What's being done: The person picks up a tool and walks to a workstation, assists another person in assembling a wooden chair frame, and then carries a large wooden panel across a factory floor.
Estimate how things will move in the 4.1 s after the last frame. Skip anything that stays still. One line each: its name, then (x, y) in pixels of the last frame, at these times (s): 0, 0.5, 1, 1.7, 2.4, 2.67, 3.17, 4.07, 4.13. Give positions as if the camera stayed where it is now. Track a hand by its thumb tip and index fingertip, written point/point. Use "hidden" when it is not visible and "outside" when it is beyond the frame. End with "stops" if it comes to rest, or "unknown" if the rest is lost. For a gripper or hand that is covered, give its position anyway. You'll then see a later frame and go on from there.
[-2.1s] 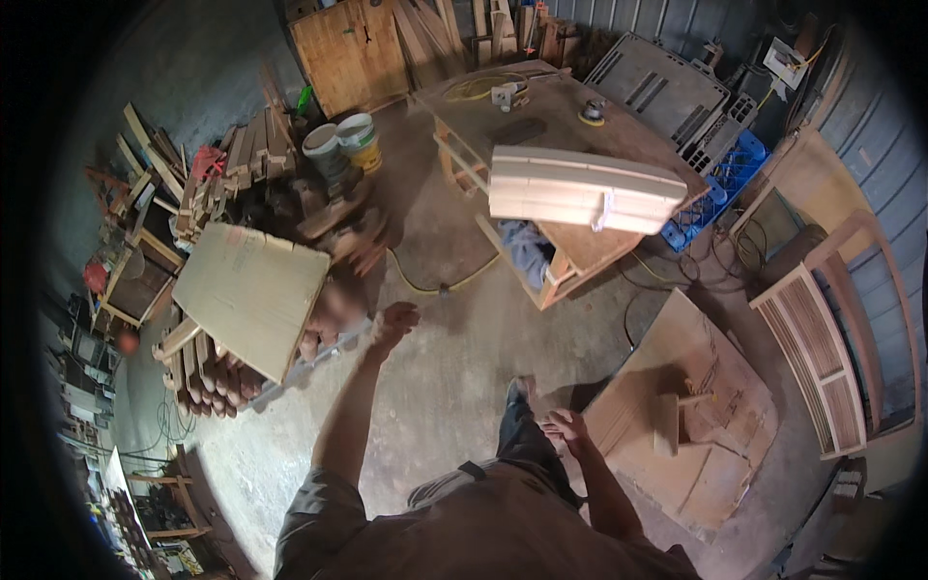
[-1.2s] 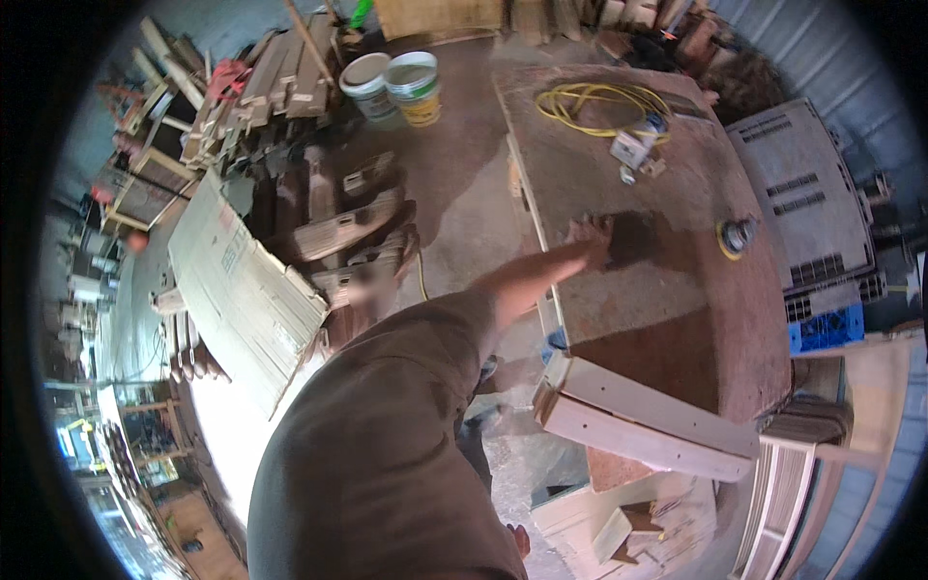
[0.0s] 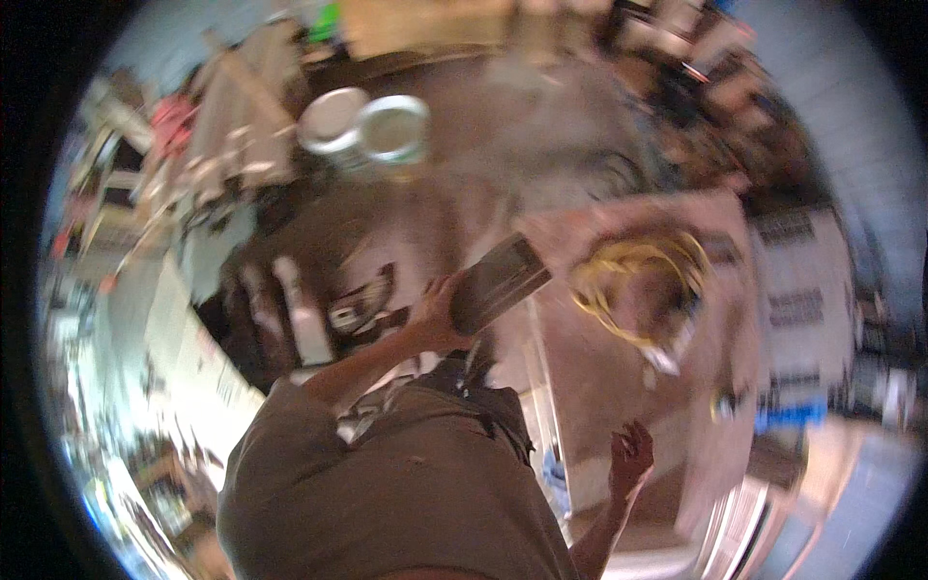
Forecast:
dark rectangular sanding block: (500, 283) (343, 144) (329, 106) stops
wooden cabinet door with green latch: (392, 26) (392, 26) (392, 26) (392, 26) outside outside outside stops
wooden cabinet door with hanging tools: (476, 23) (476, 23) (476, 23) outside outside outside outside stops
left hand: (468, 335)/(462, 270) (366, 175)/(329, 161) (342, 133)/(315, 131) outside outside outside (357, 17)/(359, 23) (584, 68)/(586, 68) (627, 92)/(632, 92)
right hand: (615, 435)/(632, 419) (549, 254)/(558, 241) (463, 147)/(470, 143) outside outside outside (609, 64)/(621, 70) (651, 324)/(682, 345) (650, 330)/(675, 349)

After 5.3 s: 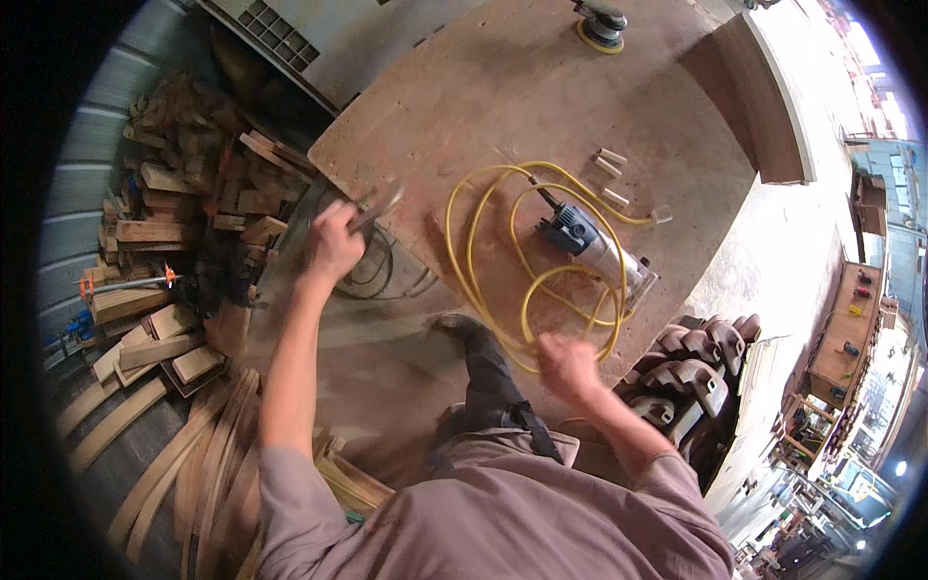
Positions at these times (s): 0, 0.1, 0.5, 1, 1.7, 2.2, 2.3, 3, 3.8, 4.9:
metal C-clamp: (373, 209) (339, 238) (335, 395) (344, 438) (409, 512) (481, 535) (477, 529) (423, 533) (469, 527) (602, 429)
trim router with yellow cord: (594, 248) (591, 243) (593, 212) (592, 229) (382, 411) (343, 552) (350, 567) (346, 566) hidden hidden
left hand: (349, 227)/(351, 221) (328, 261)/(324, 264) (338, 407)/(341, 416) (345, 443)/(350, 451) (421, 531)/(420, 528) (490, 556)/(489, 554) (486, 554)/(485, 552) (414, 572)/(416, 564) (453, 554)/(461, 547) (619, 496)/(625, 481)
right hand: (551, 343)/(553, 341) (600, 284)/(605, 283) (596, 185)/(597, 178) (584, 260)/(601, 216) (371, 489)/(338, 441) (355, 566)/(351, 561) (361, 579)/(359, 573) outside/(333, 579) outside (583, 495)/(603, 479)

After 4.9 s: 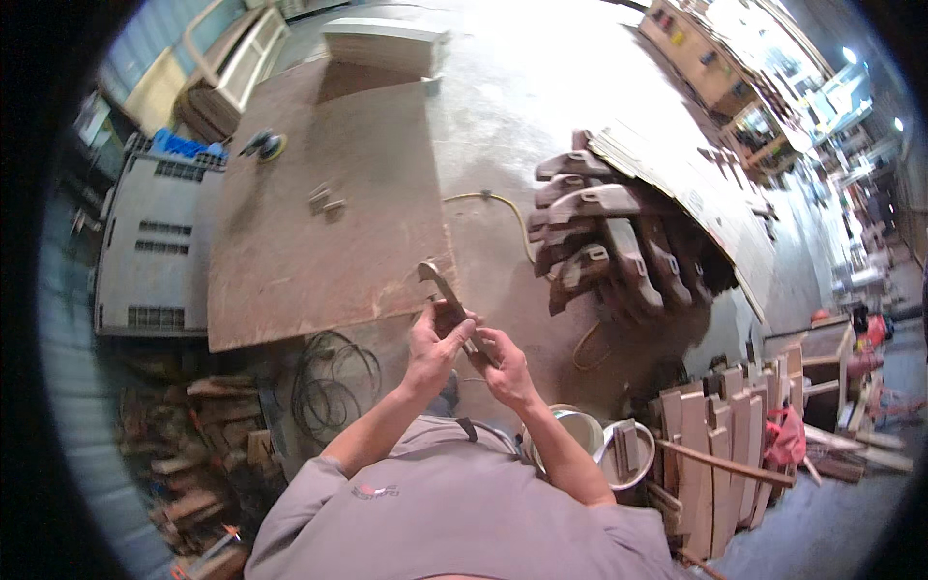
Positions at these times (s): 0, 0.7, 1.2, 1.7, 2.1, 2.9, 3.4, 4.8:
metal C-clamp: (452, 307) (580, 402) (619, 306) (568, 168) (523, 145) (415, 76) stops
stack of pale curved wooden boards: (386, 46) (386, 46) (386, 46) (386, 46) (386, 48) (375, 69) (399, 59) (405, 33)
left hand: (472, 321)/(468, 308) (428, 256)/(426, 251) (399, 131)/(393, 132) (397, 47)/(383, 68) (404, 43)/(396, 62) (378, 67)/(386, 69) (408, 59)/(413, 64) (407, 40)/(415, 44)
right hand: (480, 357)/(482, 331) (622, 361)/(608, 365) (644, 247)/(634, 250) (568, 100)/(562, 104) (504, 85)/(509, 91) (410, 56)/(406, 73) (422, 49)/(420, 63) (425, 26)/(429, 36)

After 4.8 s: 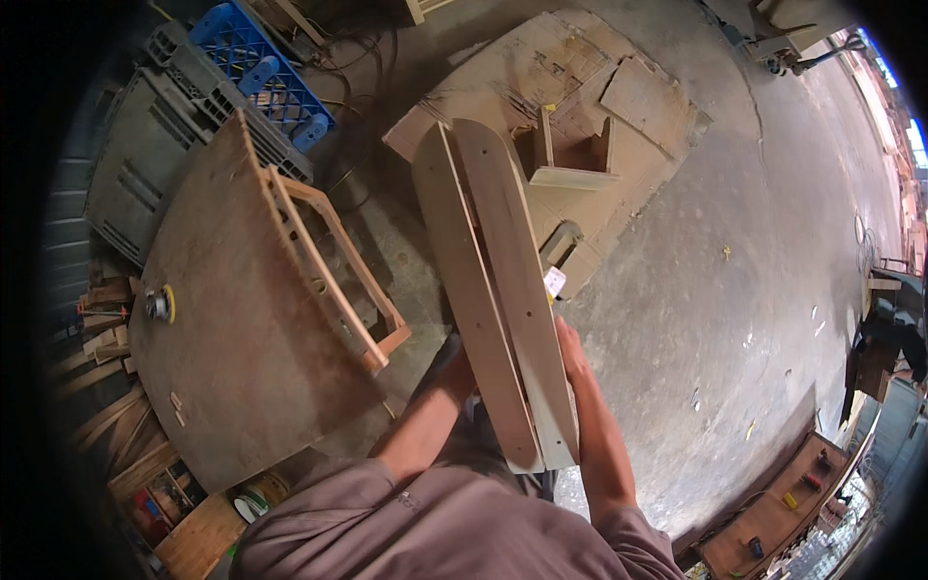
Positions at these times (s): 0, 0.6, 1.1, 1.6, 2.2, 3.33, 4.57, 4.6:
stack of pale curved wooden boards: (496, 297) (499, 210) (496, 180) (486, 183) stops
orbital sander with yellow pad: (160, 304) (160, 304) (160, 304) (160, 304) (169, 287) (494, 181) hidden hidden
left hand: (460, 325)/(484, 327) (470, 211)/(485, 215) (469, 203)/(483, 210) (359, 270)/(346, 268) (171, 287)/(158, 302) (419, 476)/(414, 471) (387, 566)/(386, 562) (387, 566)/(386, 563)
right hand: (554, 319)/(539, 330) (533, 217)/(523, 233) (533, 203)/(524, 210) (581, 261)/(584, 264) (572, 318)/(567, 322) (488, 192)/(509, 176) (237, 465)/(231, 464) (230, 471)/(224, 470)

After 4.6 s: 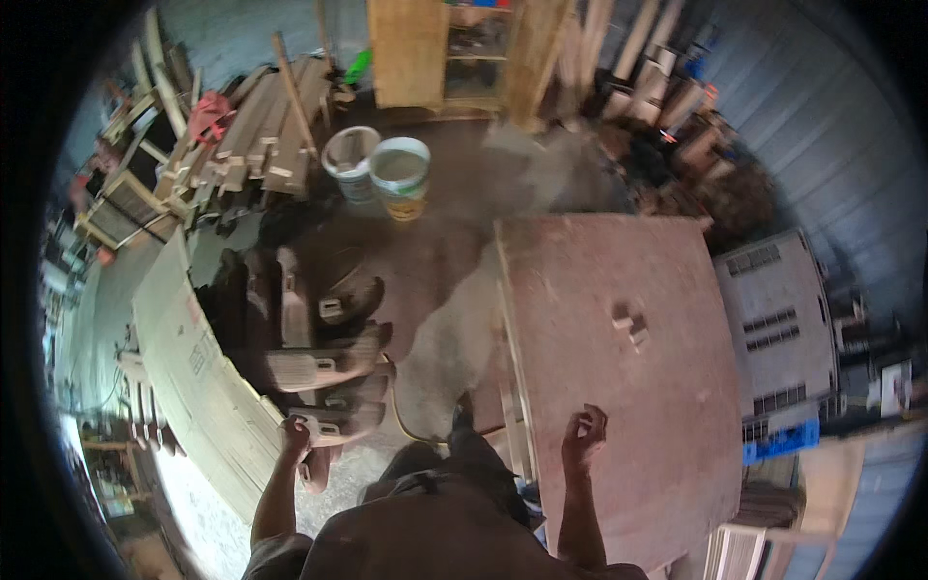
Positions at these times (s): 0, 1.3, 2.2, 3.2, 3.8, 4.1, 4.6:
wooden cabinet door with green latch: (407, 52) outside hidden hidden hidden hidden hidden
wooden cabinet door with hanging tools: (534, 58) outside hidden hidden hidden hidden hidden
left hand: (304, 420)/(307, 419) (470, 7)/outside (427, 235)/(420, 239) unknown
right hand: (578, 417)/(585, 407) (574, 26)/(582, 24) (391, 97)/(384, 95) (320, 419)/(317, 424) (331, 470)/(330, 462) (325, 535)/(324, 529) outside

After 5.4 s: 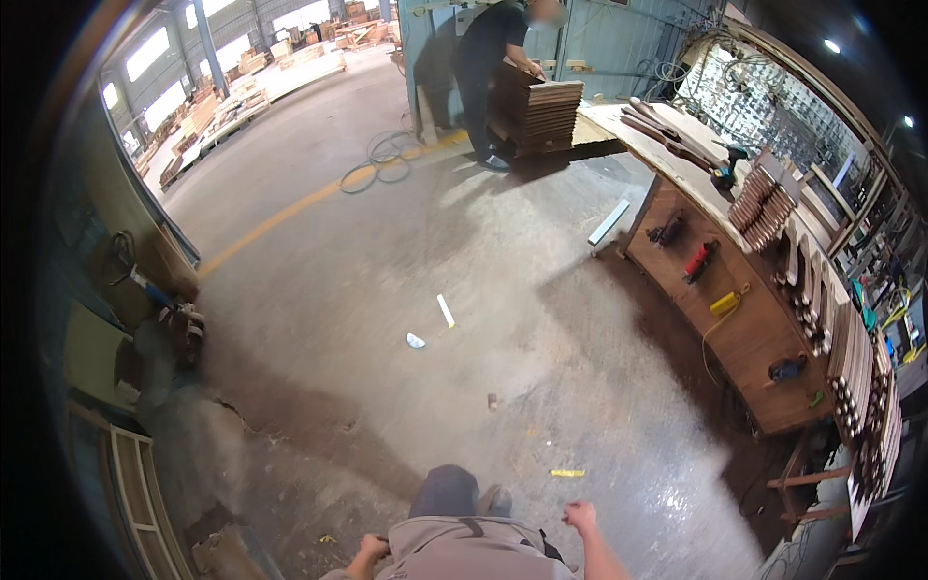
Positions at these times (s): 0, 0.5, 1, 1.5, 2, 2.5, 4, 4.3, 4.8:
left hand: (391, 546)/(388, 539) (420, 307)/(421, 305) (450, 204)/(450, 206) (479, 159)/(478, 163) (495, 111)/(496, 115) (521, 93)/(521, 96) (502, 116)/(500, 120) (501, 118)/(499, 121) (501, 123)/(499, 127)
right hand: (565, 508)/(565, 508) (580, 328)/(581, 329) (566, 182)/(566, 183) (568, 116)/(568, 116) (569, 105)/(571, 106) (573, 107)/(574, 110) (563, 86)/(563, 88) stops

